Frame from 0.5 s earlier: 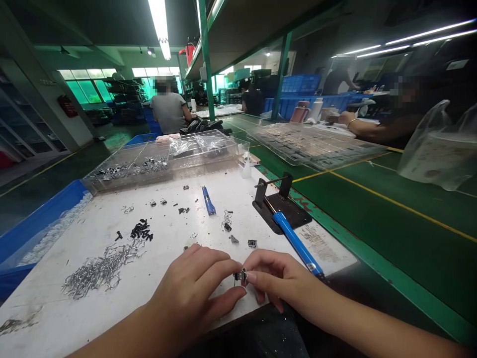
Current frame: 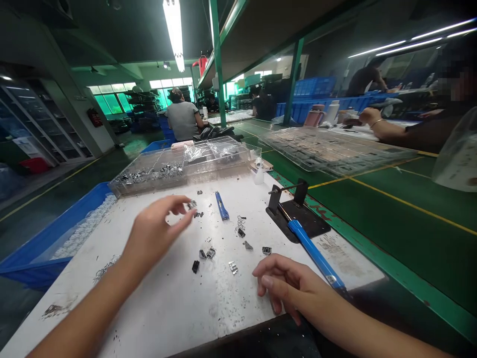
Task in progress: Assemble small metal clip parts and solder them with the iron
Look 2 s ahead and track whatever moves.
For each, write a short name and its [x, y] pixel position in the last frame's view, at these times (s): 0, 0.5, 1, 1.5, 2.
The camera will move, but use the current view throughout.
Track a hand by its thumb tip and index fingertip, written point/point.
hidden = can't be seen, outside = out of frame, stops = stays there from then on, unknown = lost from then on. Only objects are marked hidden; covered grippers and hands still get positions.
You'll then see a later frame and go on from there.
small metal clip assembly: [192, 205] [160, 210] stops
left hand: [194, 216]/[191, 207] [166, 210]/[161, 208] [148, 217]/[143, 211] [200, 246]/[201, 238] [215, 256]/[218, 247]
right hand: [260, 276]/[255, 277] [265, 275]/[260, 281] [263, 276]/[261, 285] [263, 279]/[261, 287] [261, 278]/[261, 289]

